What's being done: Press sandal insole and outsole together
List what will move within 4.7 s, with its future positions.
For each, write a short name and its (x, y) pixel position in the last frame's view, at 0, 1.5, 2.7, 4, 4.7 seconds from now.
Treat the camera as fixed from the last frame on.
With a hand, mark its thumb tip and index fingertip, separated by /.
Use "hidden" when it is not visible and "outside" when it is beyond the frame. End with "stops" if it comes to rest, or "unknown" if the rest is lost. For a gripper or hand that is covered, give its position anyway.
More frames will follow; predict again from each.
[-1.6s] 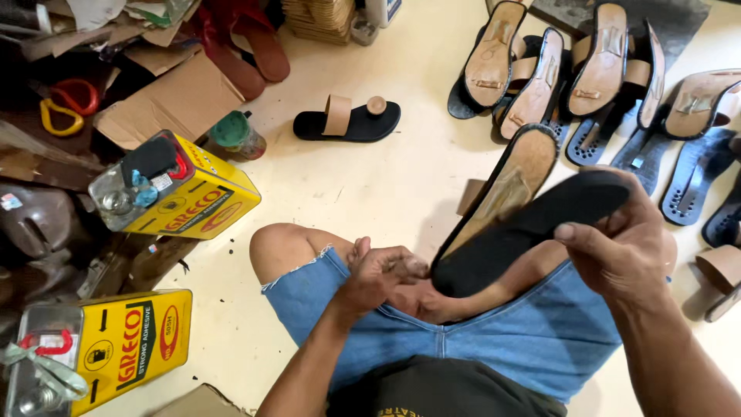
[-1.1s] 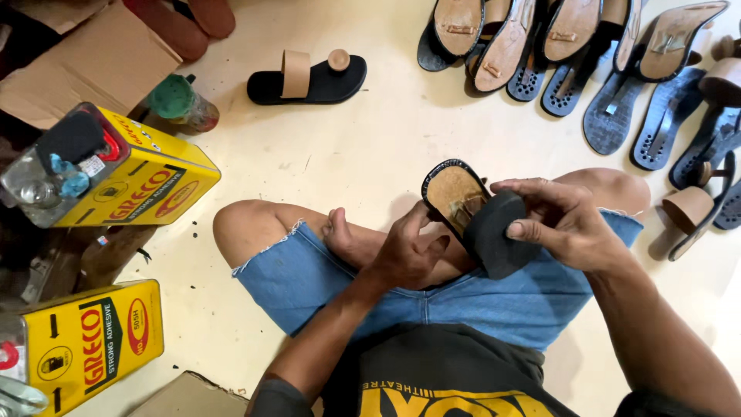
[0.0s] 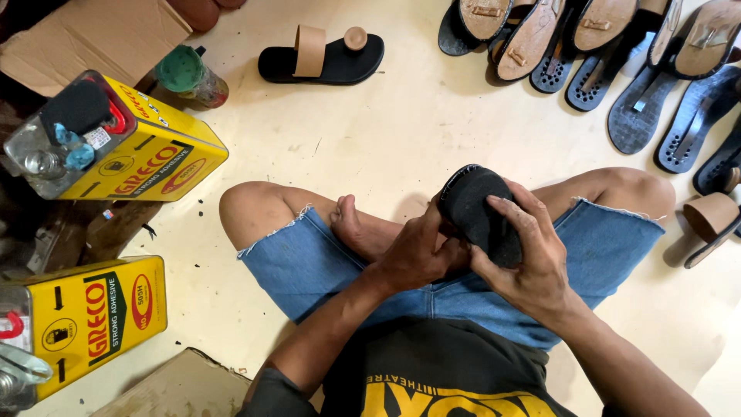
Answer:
black-soled sandal with tan strap: (477, 212) (459, 222) (438, 242) (464, 253) (458, 224)
left hand: (453, 238)/(458, 199) (404, 204)/(456, 191) (408, 237)/(404, 221) (487, 256)/(478, 238) (477, 223)/(485, 187)
right hand: (475, 243)/(493, 199) (457, 252)/(469, 221) (455, 259)/(466, 229) (491, 267)/(521, 225) (496, 245)/(542, 171)

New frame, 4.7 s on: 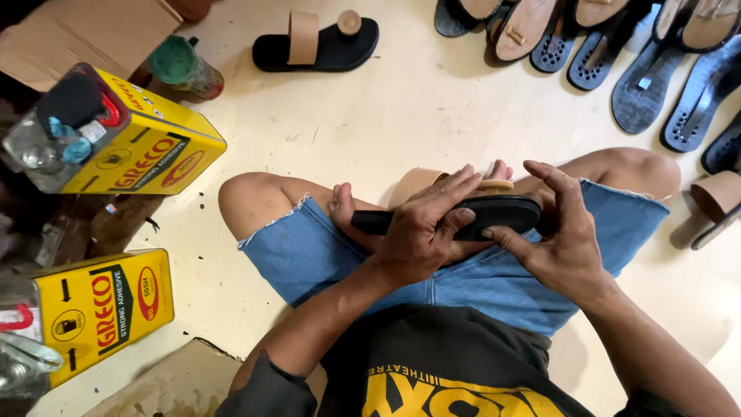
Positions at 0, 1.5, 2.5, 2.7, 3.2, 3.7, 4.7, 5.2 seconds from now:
black-soled sandal with tan strap: (457, 211) (401, 200) (373, 216) (379, 215) (377, 222) (369, 222) (290, 209) (267, 220)
left hand: (476, 209)/(484, 173) (296, 201)/(323, 179) (315, 218)/(325, 211) (335, 219)/(337, 196) (349, 222)/(357, 226) (362, 224)/(359, 203) (272, 223)/(276, 187) (269, 226)/(267, 191)
right hand: (497, 232)/(543, 155) (464, 221)/(481, 152) (427, 220)/(424, 154) (426, 225)/(426, 151) (422, 233)/(415, 161) (399, 231)/(406, 170) (304, 226)/(303, 127) (282, 233)/(262, 140)

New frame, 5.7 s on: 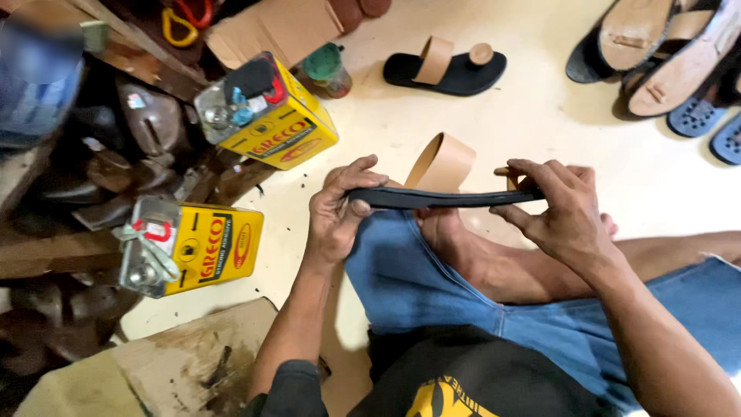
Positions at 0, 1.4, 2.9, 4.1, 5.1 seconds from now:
black-soled sandal with tan strap: (443, 192) (449, 201) (463, 147) (469, 252) (535, 283)
left hand: (367, 203)/(375, 184) (383, 174)/(396, 173) (440, 195)/(445, 203) (455, 253)/(465, 225) (536, 273)/(544, 265)
right hand: (492, 208)/(507, 167) (452, 216)/(442, 192) (480, 204)/(472, 197) (502, 257)/(496, 237) (571, 281)/(556, 266)

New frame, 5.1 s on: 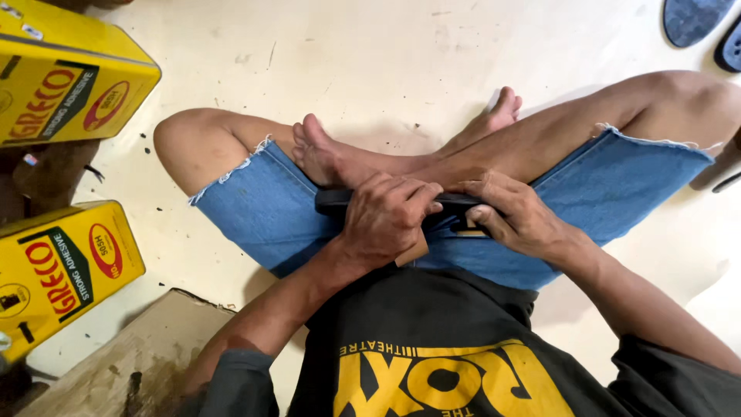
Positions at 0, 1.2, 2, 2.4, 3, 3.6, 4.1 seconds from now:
black-soled sandal with tan strap: (434, 211) (501, 222) (462, 236) (411, 230) (322, 205) (320, 216) (336, 218)
left hand: (434, 197)/(442, 182) (510, 230)/(532, 178) (459, 199)/(482, 187) (404, 194)/(422, 183) (271, 177)/(298, 144) (287, 175)/(289, 156) (307, 183)/(309, 170)
right hand: (470, 203)/(452, 184) (528, 245)/(546, 218) (480, 231)/(482, 207) (428, 219)/(428, 191) (321, 189)/(294, 183) (291, 188)/(299, 180) (292, 197)/(297, 167)

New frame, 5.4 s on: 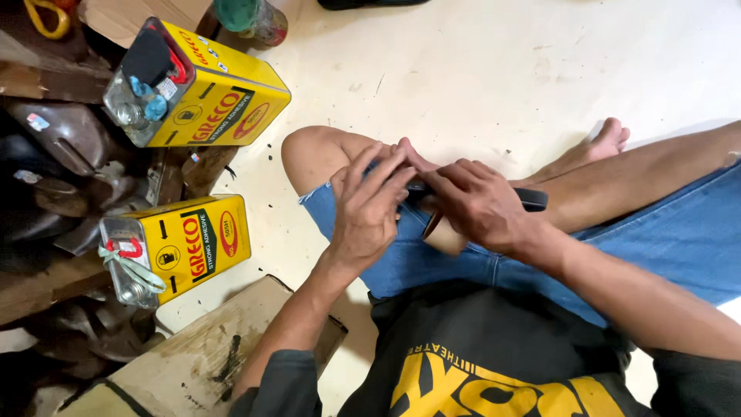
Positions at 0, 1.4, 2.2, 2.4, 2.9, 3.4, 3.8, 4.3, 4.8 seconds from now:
black-soled sandal with tan strap: (442, 211) (569, 225) (593, 225) (586, 219) (588, 211) (570, 216) (575, 209) (542, 184) (464, 181)
left hand: (407, 187)/(414, 172) (565, 217)/(570, 196) (596, 218)/(584, 208) (599, 245)/(608, 199) (621, 228)/(619, 193) (626, 240)/(633, 177) (626, 207)/(638, 143) (538, 178)/(545, 103) (440, 164)/(475, 132)
right hand: (419, 200)/(419, 176) (576, 219)/(588, 215) (619, 234)/(616, 206) (626, 226)/(630, 203) (649, 217)/(643, 196) (609, 220)/(625, 192) (642, 198)/(628, 156) (600, 180)/(597, 109) (477, 162)/(483, 138)

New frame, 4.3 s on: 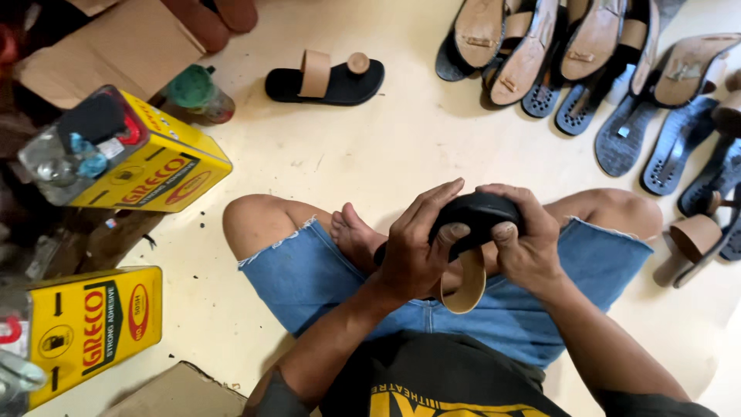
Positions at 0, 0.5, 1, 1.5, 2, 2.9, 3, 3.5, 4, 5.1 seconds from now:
black-soled sandal with tan strap: (465, 232) (415, 227) (363, 238) (447, 247) (496, 263) (418, 269) (419, 269) (425, 276) (440, 276) (475, 261)
left hand: (464, 224)/(462, 176) (403, 211)/(424, 190) (361, 228)/(372, 197) (435, 277)/(421, 180) (495, 248)/(512, 221) (419, 255)/(424, 239) (418, 254)/(422, 239) (427, 271)/(424, 249) (452, 274)/(444, 260) (484, 258)/(477, 254)
right hand: (500, 227)/(490, 184) (423, 213)/(422, 199) (383, 228)/(371, 207) (448, 257)/(432, 219) (505, 245)/(504, 247) (418, 264)/(423, 246) (417, 262)/(422, 246) (427, 273)/(433, 261) (452, 277)/(455, 266) (499, 257)/(490, 259)

